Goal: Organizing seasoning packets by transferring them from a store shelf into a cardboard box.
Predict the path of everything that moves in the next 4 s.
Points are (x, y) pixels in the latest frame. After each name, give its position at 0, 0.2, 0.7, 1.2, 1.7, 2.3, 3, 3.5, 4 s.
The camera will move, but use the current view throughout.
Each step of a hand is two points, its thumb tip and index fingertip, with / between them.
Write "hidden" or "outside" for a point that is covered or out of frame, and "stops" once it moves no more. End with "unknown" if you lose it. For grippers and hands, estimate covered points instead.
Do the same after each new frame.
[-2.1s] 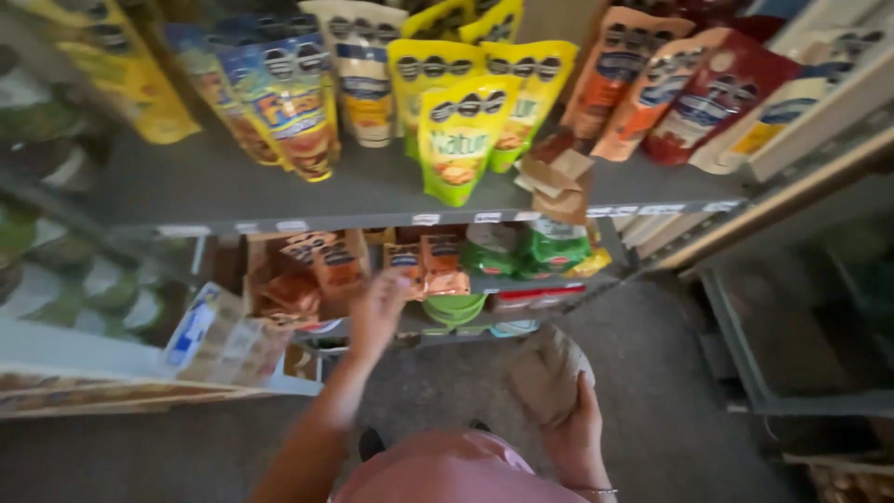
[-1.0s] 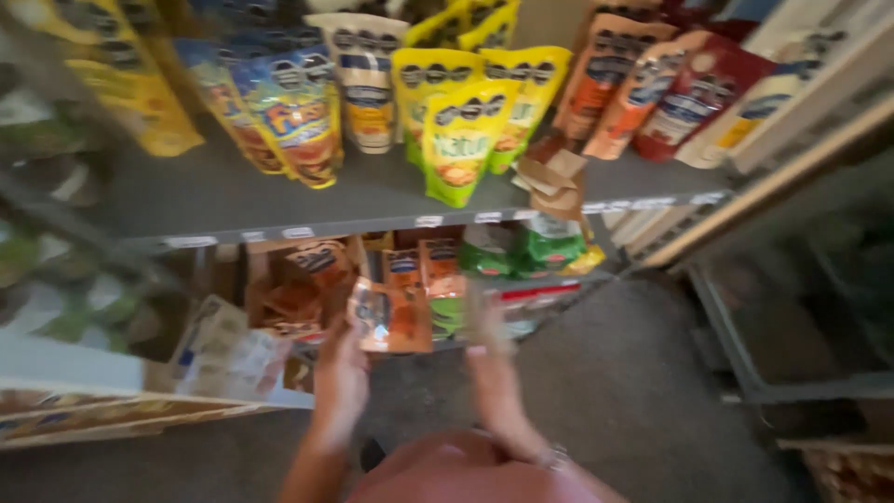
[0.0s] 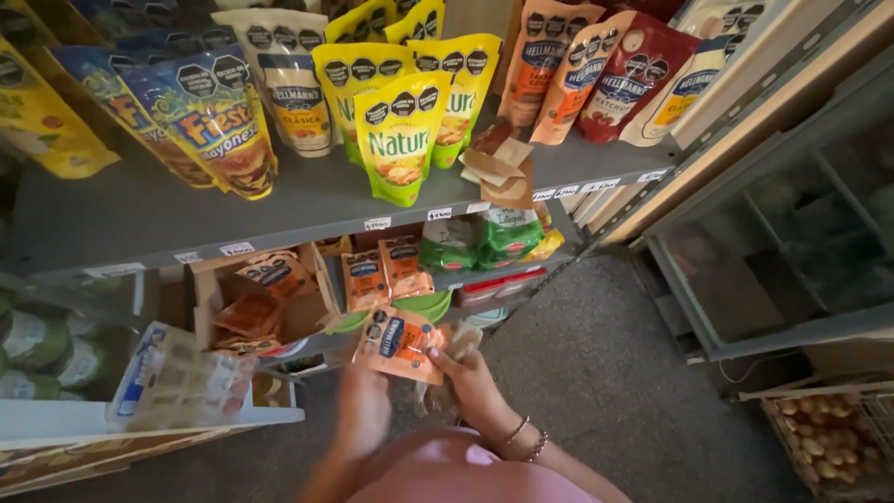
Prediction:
gray-brown cleaning cloth: (450, 366) (457, 366) (495, 381) (483, 370) (492, 363) (483, 363) (384, 341) (462, 336) (490, 354)
orange Hellmann's sauce packet: (401, 345) (408, 342) (369, 267) (368, 264) (366, 271) stops
orange Hellmann's sauce packet: (275, 272) (275, 272) (275, 272) (275, 272) (275, 272) (263, 292) (352, 335) (403, 347) (394, 294)
left hand: (366, 345)/(376, 335) (400, 337)/(383, 320) (355, 272)/(341, 243) (400, 279)/(386, 252) (249, 280)/(250, 257) (250, 281)/(262, 295) (386, 365)/(387, 352) (354, 349)/(384, 335) (385, 291)/(376, 281)
right hand: (428, 349)/(422, 347) (435, 364)/(445, 362) (480, 368)/(477, 373) (496, 368)/(488, 358) (508, 387)/(503, 350) (496, 374)/(498, 344) (381, 370)/(366, 324) (446, 327)/(441, 318) (486, 338)/(487, 322)

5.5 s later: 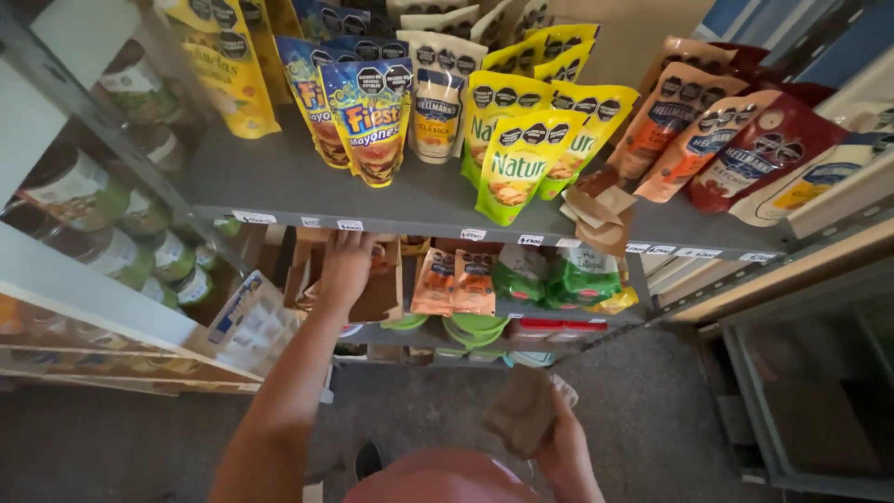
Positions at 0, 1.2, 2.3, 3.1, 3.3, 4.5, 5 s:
gray-brown cleaning cloth: (525, 409) (472, 316) (537, 415) (526, 405) (526, 402) (526, 363) (480, 328)
orange Hellmann's sauce packet: hidden (434, 351) (446, 278) stops
orange Hellmann's sauce packet: hidden (336, 292) (336, 292) hidden hidden (394, 319) (440, 379)
left hand: (365, 251)/(375, 228) (412, 341)/(428, 336) (447, 286)/(431, 250) (361, 305)/(344, 285) (350, 288)/(347, 293) (354, 293)/(371, 305) (438, 384)/(426, 353)
right hand: (555, 388)/(539, 383) (472, 330)/(463, 306) (547, 403)/(544, 394) (550, 392)/(530, 382) (550, 391)/(527, 383) (520, 402)/(532, 365) (476, 367)/(467, 320)

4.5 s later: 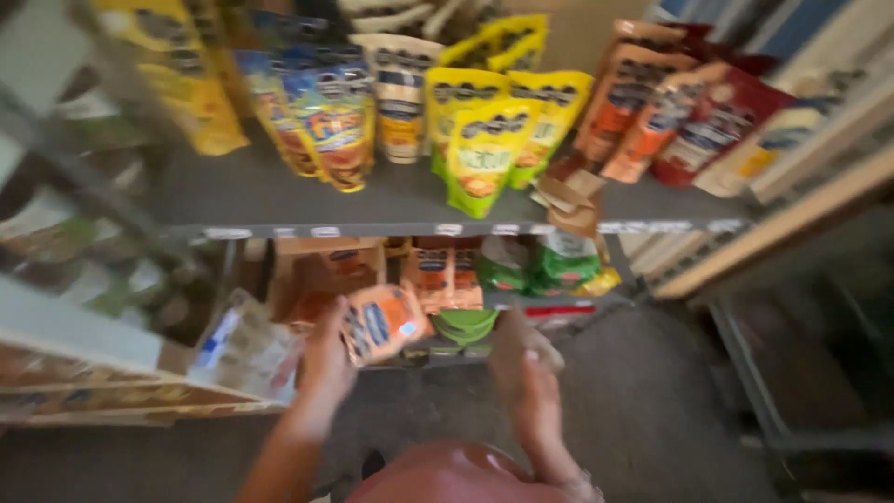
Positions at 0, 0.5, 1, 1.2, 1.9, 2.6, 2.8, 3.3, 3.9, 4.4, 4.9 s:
gray-brown cleaning cloth: (518, 352) (466, 321) (529, 347) (526, 363) (552, 402) (526, 407) (542, 398) (519, 401) (497, 377) (400, 373) (369, 369)
orange Hellmann's sauce packet: (383, 321) (434, 377) (466, 354) (464, 351) (452, 274) stops
orange Hellmann's sauce packet: (346, 263) (346, 263) (346, 263) (346, 263) (346, 263) (346, 263) (346, 263) (342, 266) (343, 307) (323, 268) (302, 286)
open cardboard box: (328, 284) (328, 284) (328, 284) (328, 284) (328, 284) (328, 284) (328, 284) (328, 284) (329, 314) (318, 287) (310, 285)
left hand: (341, 300)/(359, 310) (433, 382)/(419, 352) (410, 351)/(452, 337) (447, 372)/(457, 351) (455, 273)/(432, 248) (466, 294)/(461, 257) (420, 287)/(418, 275) (342, 264)/(338, 264) (326, 273)/(325, 282) (324, 238)/(322, 261) (311, 263)/(302, 270)
right hand: (517, 391)/(525, 353) (466, 359)/(453, 314) (507, 342)/(502, 342) (498, 354)/(502, 358) (541, 386)/(538, 381) (554, 381)/(543, 379) (569, 381)/(551, 378) (549, 378)/(530, 374) (521, 356)/(504, 362) (406, 353)/(407, 395) (382, 356)/(378, 369)

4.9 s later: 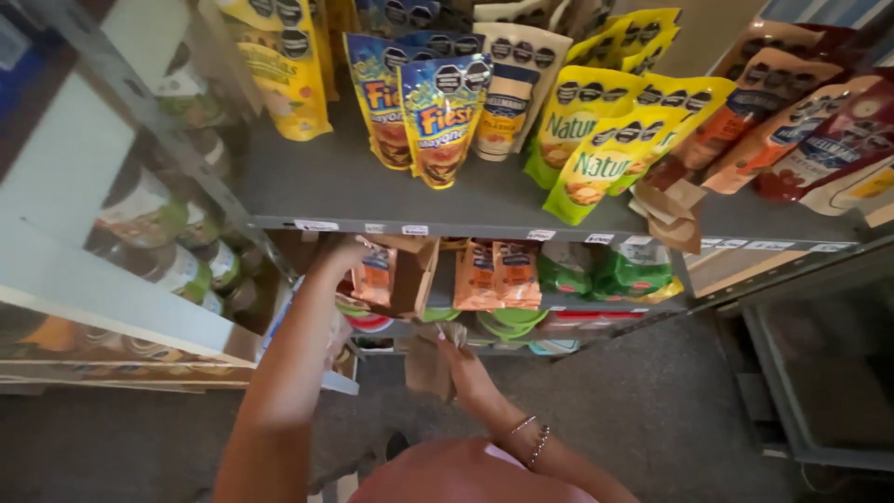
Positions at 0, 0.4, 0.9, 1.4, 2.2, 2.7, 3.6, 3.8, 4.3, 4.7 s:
gray-brown cleaning cloth: (432, 361) (447, 362) (501, 286) (562, 367) (600, 404) (601, 398) (582, 370) (568, 341) (549, 325) (563, 330)
orange Hellmann's sauce packet: (373, 274) (381, 296) (479, 329) (520, 344) (493, 267) stops
orange Hellmann's sauce packet: hidden hidden (363, 278) (363, 278) (363, 278) (376, 283) (409, 294) (494, 342) (524, 369) (536, 386)
left hand: (378, 249)/(366, 255) (359, 271)/(370, 268) (462, 313)/(487, 308) (519, 332)/(524, 330) (503, 282)/(475, 245) (382, 287)/(363, 266) (407, 294)/(413, 282) (480, 366)/(485, 306) (526, 389)/(526, 310) (543, 345)/(552, 339)
right hand: (445, 348)/(440, 361) (472, 368)/(460, 337) (480, 315)/(496, 278) (538, 363)/(538, 359) (626, 384)/(606, 384) (635, 385)/(609, 375) (585, 405)/(606, 364) (571, 365)/(569, 342) (548, 336)/(544, 290) (552, 349)/(556, 330)

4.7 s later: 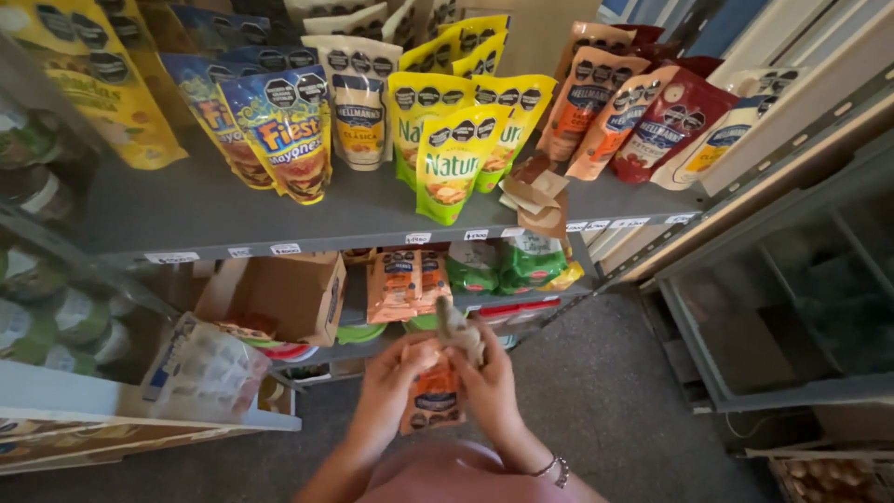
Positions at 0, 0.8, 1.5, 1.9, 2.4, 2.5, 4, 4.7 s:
gray-brown cleaning cloth: (460, 331) (489, 334) (423, 371) (463, 382) (501, 373) (505, 373) (531, 360) (508, 382)
orange Hellmann's sauce packet: (433, 391) (440, 373) (417, 320) (394, 322) (440, 378) (444, 377) (429, 279) (429, 279)
left hand: (432, 349)/(445, 342) (411, 342)/(427, 335) (397, 345)/(406, 353) (358, 319)/(380, 302) (417, 376)/(412, 350) (408, 366)/(416, 372) (360, 313)/(362, 308) (252, 291)/(250, 309)
right hand: (450, 351)/(454, 331) (471, 343)/(477, 341) (422, 401)/(409, 370) (464, 378)/(459, 388) (481, 374)/(480, 369) (483, 370)/(490, 376) (554, 346)/(531, 336) (533, 364)/(514, 357)

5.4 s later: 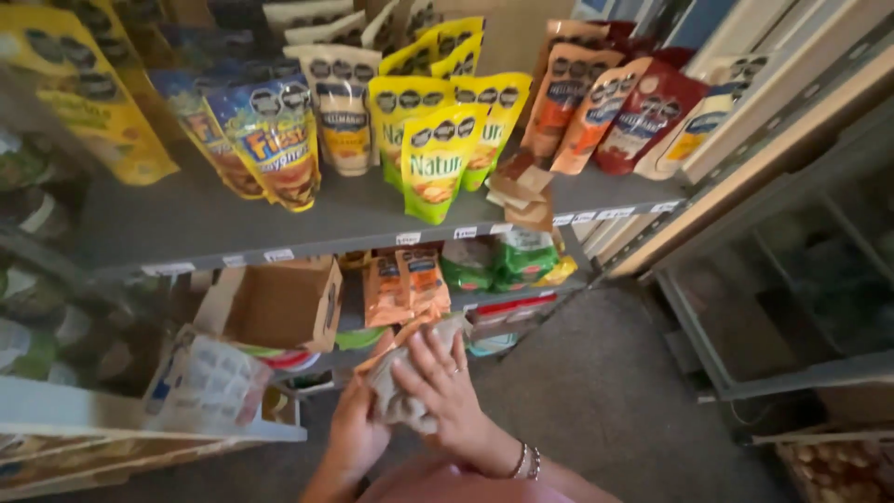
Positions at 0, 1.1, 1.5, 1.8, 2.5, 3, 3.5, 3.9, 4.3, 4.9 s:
gray-brown cleaning cloth: (415, 373) (468, 349) (511, 326) (440, 412) (652, 241) (604, 202) stops
orange Hellmann's sauce packet: (391, 345) (452, 405) (438, 382) (420, 353) (381, 413) (371, 448) (373, 408) (318, 395) (263, 357) (301, 340)
left hand: (389, 386)/(394, 347) (460, 397)/(469, 401) (413, 356)/(455, 358) (395, 338)/(441, 348) (373, 393)/(384, 386) (382, 439)/(383, 432) (344, 410)/(344, 401) (277, 378)/(285, 378) (230, 348)/(238, 337) (307, 329)/(315, 324)
right hand: (415, 409)/(410, 352) (455, 355)/(447, 356) (516, 350)/(500, 316) (449, 440)/(417, 410) (637, 247)/(644, 206) (498, 318)/(510, 288) (395, 377)/(406, 390) (331, 428)/(328, 423) (316, 378)/(316, 372) (332, 327)/(333, 299)

